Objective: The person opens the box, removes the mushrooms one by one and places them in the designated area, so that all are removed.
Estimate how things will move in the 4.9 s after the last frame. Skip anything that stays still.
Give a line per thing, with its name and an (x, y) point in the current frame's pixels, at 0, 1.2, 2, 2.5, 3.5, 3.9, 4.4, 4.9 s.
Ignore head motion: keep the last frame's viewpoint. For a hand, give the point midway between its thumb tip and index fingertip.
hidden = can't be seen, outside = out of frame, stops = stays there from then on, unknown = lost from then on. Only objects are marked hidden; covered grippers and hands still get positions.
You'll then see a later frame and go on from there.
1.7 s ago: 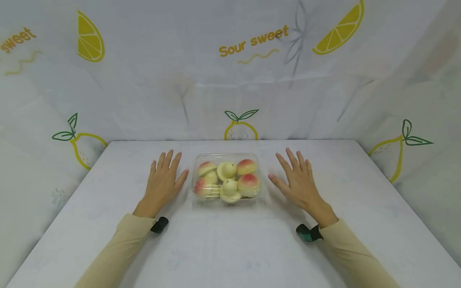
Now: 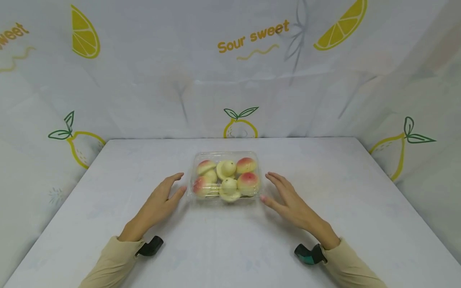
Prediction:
left hand: (189, 181) (194, 187) (196, 195) stops
right hand: (269, 186) (266, 191) (267, 195) stops

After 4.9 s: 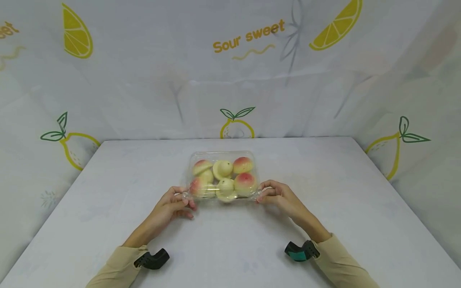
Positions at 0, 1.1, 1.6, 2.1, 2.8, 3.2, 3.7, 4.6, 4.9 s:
left hand: (194, 197) (191, 198) (191, 199) (189, 194) (190, 186) (194, 187) stops
right hand: (264, 196) (263, 199) (262, 200) (263, 198) (265, 180) (261, 174) (262, 172) (262, 157) (262, 153)

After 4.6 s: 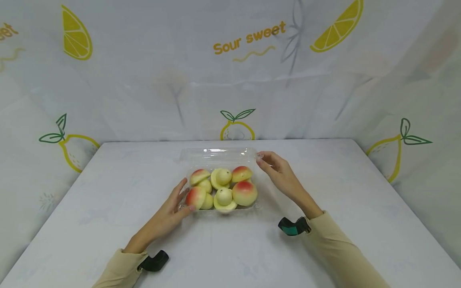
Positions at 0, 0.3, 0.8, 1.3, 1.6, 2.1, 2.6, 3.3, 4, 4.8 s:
clear plastic clamshell box: (221, 180) (222, 178) (222, 172) (221, 169) (221, 169) (221, 173) (221, 176) stops
right hand: (263, 159) (263, 155) (261, 149) (257, 150) (258, 150) (255, 154) (255, 157) (260, 169) (253, 187) (247, 194)

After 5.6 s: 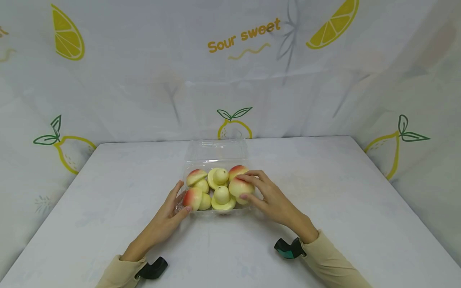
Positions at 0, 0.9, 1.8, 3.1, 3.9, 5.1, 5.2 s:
red-capped yellow mushroom: (241, 190) (242, 188) (254, 178) (278, 160) (283, 156) stops
right hand: (244, 188) (245, 186) (258, 176) (282, 156) (287, 151) (291, 147) (291, 147)

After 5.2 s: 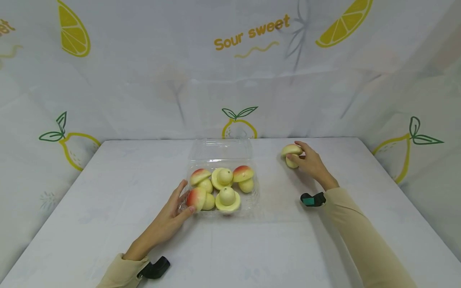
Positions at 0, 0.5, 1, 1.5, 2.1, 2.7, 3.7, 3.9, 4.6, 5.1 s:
right hand: (297, 148) (300, 149) (302, 152) (299, 157) (285, 164) (268, 168) (248, 178) (247, 178) stops

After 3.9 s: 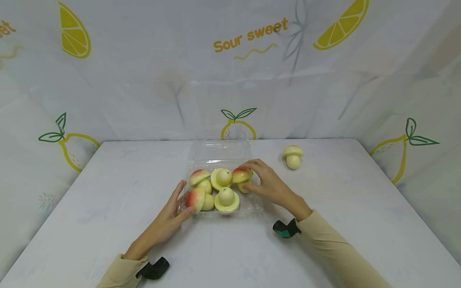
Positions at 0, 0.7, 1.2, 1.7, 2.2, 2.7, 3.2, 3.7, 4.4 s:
red-capped yellow mushroom: (243, 178) (242, 179) (242, 179) (243, 178) (246, 172) (254, 168) (266, 165) (283, 162) (305, 158)
right hand: (246, 179) (243, 176) (243, 177) (244, 175) (248, 170) (258, 165) (270, 162) (287, 159) (309, 154)

